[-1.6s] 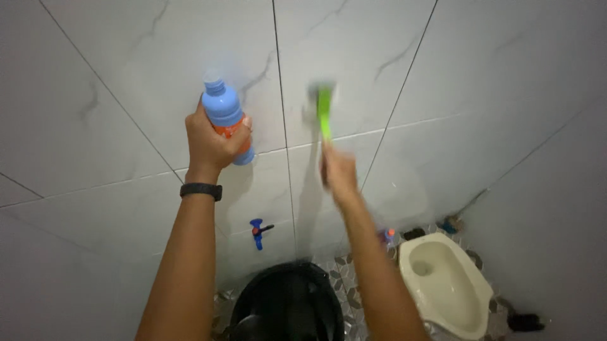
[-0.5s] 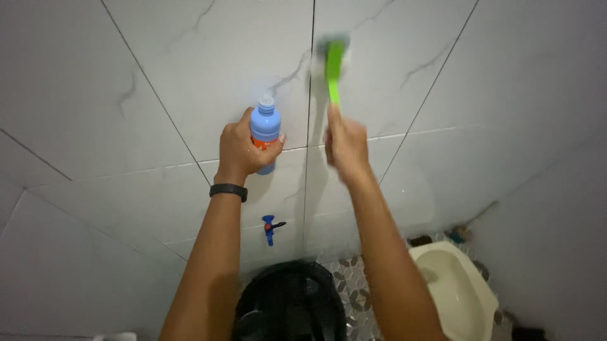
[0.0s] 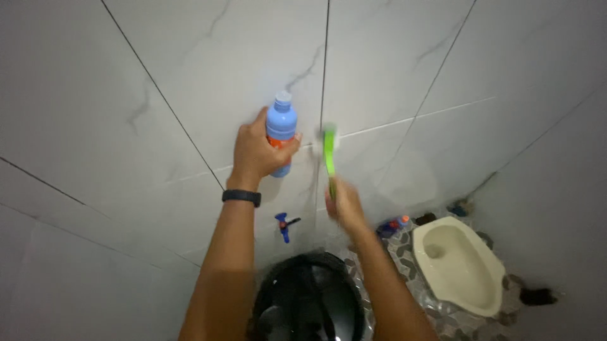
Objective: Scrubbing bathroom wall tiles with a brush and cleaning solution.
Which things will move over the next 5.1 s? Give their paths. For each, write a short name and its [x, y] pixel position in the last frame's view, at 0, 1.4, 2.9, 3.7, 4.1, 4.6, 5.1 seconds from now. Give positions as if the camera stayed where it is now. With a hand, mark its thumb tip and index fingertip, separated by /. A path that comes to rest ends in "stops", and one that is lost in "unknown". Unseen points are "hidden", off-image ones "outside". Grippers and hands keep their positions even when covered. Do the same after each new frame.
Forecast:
blue cleaner bottle with orange label: [281, 134] [277, 138] [273, 138] [273, 139] [271, 137] [275, 127] [270, 124]
green-handled scrub brush: [330, 163] [334, 120] [355, 84] [324, 179] [332, 66] [328, 122] [320, 141]
left hand: [300, 134]/[282, 122] [297, 138]/[281, 121] [293, 141]/[275, 126] [294, 140]/[278, 126] [294, 136]/[277, 117] [295, 127]/[274, 114] [292, 118]/[272, 105]
right hand: [336, 175]/[330, 196] [336, 141]/[329, 165] [359, 103]/[353, 142] [328, 193]/[324, 211] [335, 89]/[330, 118] [331, 139]/[323, 158] [322, 149]/[316, 175]

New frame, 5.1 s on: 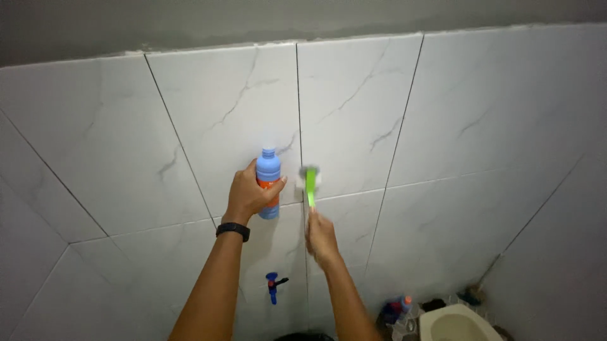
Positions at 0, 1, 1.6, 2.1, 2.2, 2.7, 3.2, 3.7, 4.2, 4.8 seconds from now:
blue cleaner bottle with orange label: [268, 183] [261, 138] [262, 113] [254, 116] [250, 119] [252, 121] [247, 124] [251, 129] [248, 132] [252, 154]
green-handled scrub brush: [311, 198] [314, 75] [317, 74] [438, 72] [389, 80] [456, 95] [435, 109] [333, 144] [321, 167] [373, 172]
left hand: [285, 178]/[271, 169] [282, 135]/[262, 123] [284, 111]/[255, 95] [274, 117]/[255, 106] [273, 115]/[254, 106] [272, 120]/[255, 113] [268, 123]/[251, 115] [272, 128]/[256, 120] [267, 125]/[253, 123] [270, 149]/[257, 144]
right hand: [312, 205]/[308, 227] [318, 89]/[312, 122] [321, 92]/[323, 95] [425, 97]/[432, 83] [383, 115]/[385, 106] [434, 124]/[448, 105] [423, 139]/[428, 134] [337, 169]/[339, 155] [333, 195]/[335, 181] [370, 191]/[380, 176]

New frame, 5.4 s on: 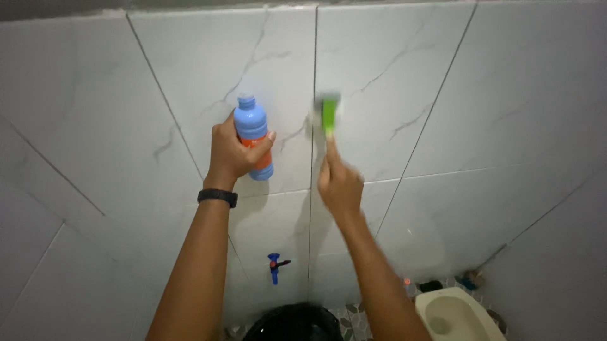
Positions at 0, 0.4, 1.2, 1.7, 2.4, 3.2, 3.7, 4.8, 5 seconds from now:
blue cleaner bottle with orange label: [253, 138] [254, 135] [275, 168] [271, 168] [269, 171] [278, 175] [284, 191] [263, 168] [270, 166]
green-handled scrub brush: [329, 130] [320, 174] [318, 117] [336, 166] [363, 139] [394, 128] [384, 179] [375, 211] [386, 168]
left hand: [274, 135]/[257, 127] [277, 133]/[260, 126] [293, 169]/[277, 155] [291, 168]/[274, 155] [289, 171]/[273, 157] [298, 183]/[283, 167] [299, 192]/[286, 173] [279, 160]/[271, 161] [285, 159]/[277, 160]
right hand: [327, 167]/[333, 142] [319, 198]/[323, 176] [314, 150]/[319, 124] [329, 188]/[339, 166] [354, 168]/[366, 145] [388, 156]/[399, 130] [383, 202]/[389, 180] [375, 228]/[381, 209] [384, 193]/[393, 168]

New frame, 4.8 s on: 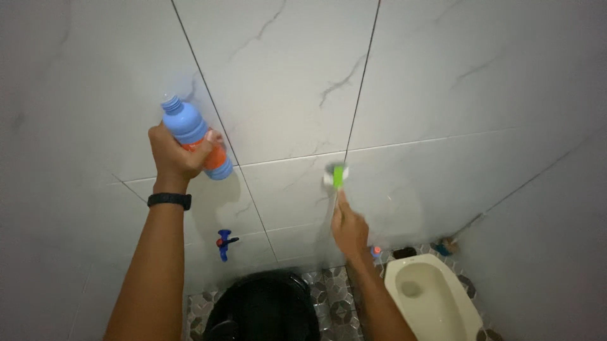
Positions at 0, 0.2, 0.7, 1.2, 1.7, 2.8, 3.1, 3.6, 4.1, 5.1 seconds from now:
blue cleaner bottle with orange label: [196, 138] [204, 135] [212, 134] [211, 135] [205, 137] [221, 137] [219, 135] [224, 133] [213, 122] outside
green-handled scrub brush: [340, 188] [350, 142] [340, 194] [340, 145] [327, 88] [297, 118] [292, 181] [275, 112] [256, 14] outside
left hand: [216, 129]/[207, 130] [222, 128]/[214, 129] [230, 127]/[219, 127] [231, 130]/[215, 128] [225, 132]/[212, 126] [242, 139]/[227, 126] [240, 134]/[224, 115] [245, 140]/[231, 117] [233, 121]/[216, 102] outside
right hand: [338, 206]/[346, 186] [347, 169]/[358, 142] [339, 210]/[346, 190] [338, 170]/[347, 152] [321, 124]/[330, 92] [293, 147]/[303, 119] [288, 205]/[296, 181] [273, 146]/[279, 115] [259, 72]/[261, 22] [426, 10]/[428, 2]

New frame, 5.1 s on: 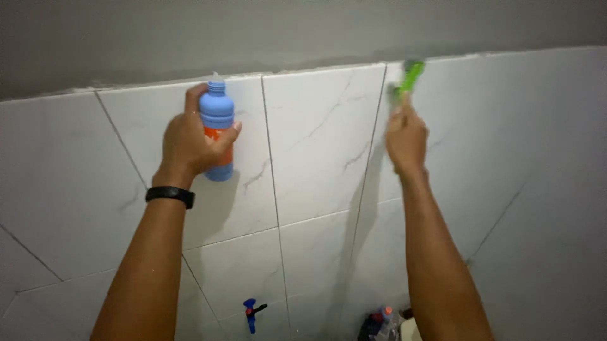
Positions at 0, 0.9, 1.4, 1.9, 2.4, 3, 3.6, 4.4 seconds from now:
green-handled scrub brush: [405, 92] [268, 150] [334, 100] [400, 95] [358, 91] [328, 99] [284, 112] [378, 110]
left hand: [239, 129]/[209, 91] [237, 123]/[209, 98] [235, 122]/[207, 99] [234, 120]/[208, 91] [232, 118]/[206, 88] [233, 124]/[209, 93] [233, 127]/[209, 94] [231, 133]/[207, 99]
right hand: [386, 117]/[386, 111] [275, 176]/[271, 154] [328, 127]/[327, 115] [383, 116]/[385, 110] [356, 113]/[356, 112] [330, 125]/[334, 113] [291, 139]/[293, 132] [371, 140]/[378, 130]

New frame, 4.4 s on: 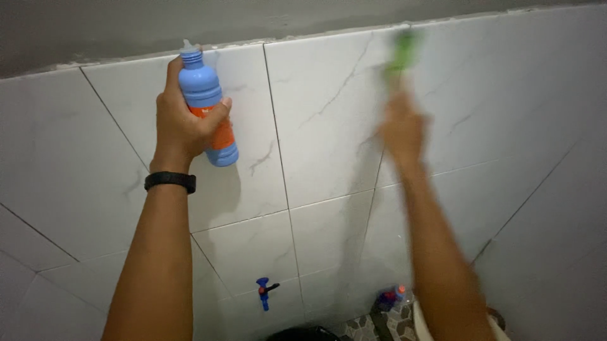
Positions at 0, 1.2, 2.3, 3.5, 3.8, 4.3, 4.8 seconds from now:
blue cleaner bottle with orange label: [207, 107] [230, 137] [228, 145] [233, 162] [254, 191] [259, 193] [257, 194]
green-handled scrub brush: [398, 71] [335, 133] [289, 183] [357, 183] [302, 214] [313, 237] [317, 186]
left hand: [227, 102]/[198, 62] [246, 128]/[218, 102] [244, 137]/[222, 119] [248, 152]/[227, 132] [267, 186]/[248, 174] [272, 190]/[253, 175] [272, 190]/[252, 174]
right hand: [389, 108]/[398, 96] [340, 156]/[343, 147] [296, 207]/[299, 194] [349, 208]/[355, 195] [305, 237]/[307, 216] [314, 258]/[316, 236] [321, 207]/[316, 223]

